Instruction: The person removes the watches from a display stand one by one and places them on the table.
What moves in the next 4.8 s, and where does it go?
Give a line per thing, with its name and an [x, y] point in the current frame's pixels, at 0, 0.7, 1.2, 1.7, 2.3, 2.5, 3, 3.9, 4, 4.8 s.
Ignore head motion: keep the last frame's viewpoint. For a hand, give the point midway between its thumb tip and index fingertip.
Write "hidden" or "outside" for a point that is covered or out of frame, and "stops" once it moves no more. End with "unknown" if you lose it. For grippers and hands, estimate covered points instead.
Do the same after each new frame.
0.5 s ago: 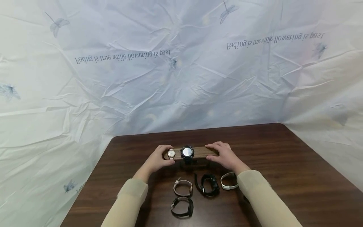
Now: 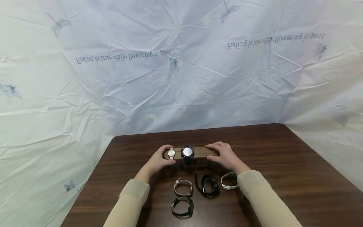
white watch with rose-gold case: [171, 153] [171, 154] [172, 154] [173, 154] [172, 154] [172, 154] [168, 153] [169, 153] [169, 153] [163, 152]
left hand: [174, 155] [175, 155] [175, 155] [175, 156] [175, 156] [175, 155] [171, 155] [173, 155] [173, 155] [167, 154]

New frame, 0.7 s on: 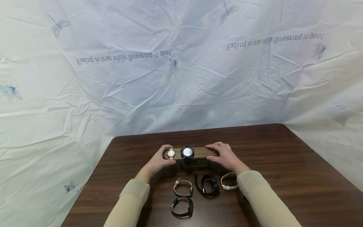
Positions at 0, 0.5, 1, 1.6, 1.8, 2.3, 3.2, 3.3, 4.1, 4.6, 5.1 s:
white watch with rose-gold case: [171, 154] [172, 154] [172, 154] [172, 154] [172, 154] [168, 153] [169, 153] [169, 153] [163, 152] [163, 153] [164, 157]
left hand: [174, 155] [175, 156] [175, 156] [175, 156] [175, 156] [171, 155] [172, 155] [172, 155] [167, 154] [167, 155] [168, 158]

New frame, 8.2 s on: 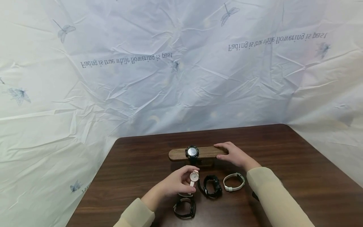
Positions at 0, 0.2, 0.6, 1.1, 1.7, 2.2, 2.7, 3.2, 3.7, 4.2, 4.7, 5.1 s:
white watch with rose-gold case: [194, 177] [194, 178] [197, 182] [201, 186] [207, 192] [210, 197] [212, 204] [213, 205] [215, 209] [216, 214] [219, 216] [220, 216]
left hand: [198, 182] [199, 183] [202, 187] [205, 191] [211, 197] [213, 201] [214, 207] [216, 208] [217, 213] [217, 218] [221, 213] [221, 214]

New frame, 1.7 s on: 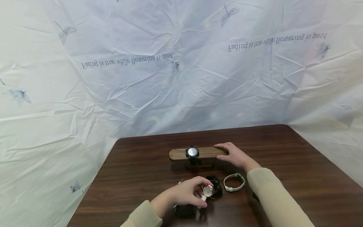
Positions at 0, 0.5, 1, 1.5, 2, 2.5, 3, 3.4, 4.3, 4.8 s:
white watch with rose-gold case: [207, 192] [210, 197] [212, 204] [213, 205] [215, 209] [216, 214] [219, 216] [220, 216] [212, 218] [213, 217]
left hand: [211, 197] [213, 201] [214, 207] [216, 208] [217, 213] [217, 218] [221, 213] [221, 214] [213, 211] [218, 216]

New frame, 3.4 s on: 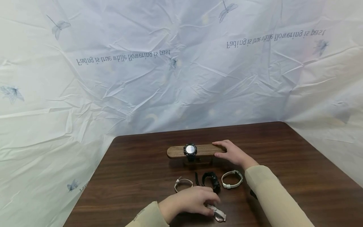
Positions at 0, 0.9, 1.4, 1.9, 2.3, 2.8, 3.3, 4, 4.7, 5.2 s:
white watch with rose-gold case: [217, 213] [210, 215] [211, 214] stops
left hand: [219, 211] [211, 208] [216, 213] [216, 217] [219, 217] [219, 217] [218, 210] [212, 191] [203, 177] [198, 172]

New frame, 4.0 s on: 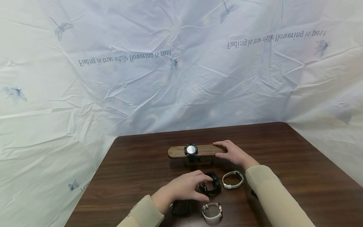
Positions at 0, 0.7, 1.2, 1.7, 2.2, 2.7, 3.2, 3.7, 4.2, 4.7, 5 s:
chunky black round-faced sports watch: [191, 150] [191, 150] [191, 150] [191, 150] [191, 150] [191, 150] [191, 149] [191, 149] [189, 150] [184, 149] [183, 150]
left hand: [212, 191] [204, 177] [199, 172] [194, 165] [191, 158] [189, 151] [191, 150] [192, 150] [190, 151] [185, 151] [184, 152]

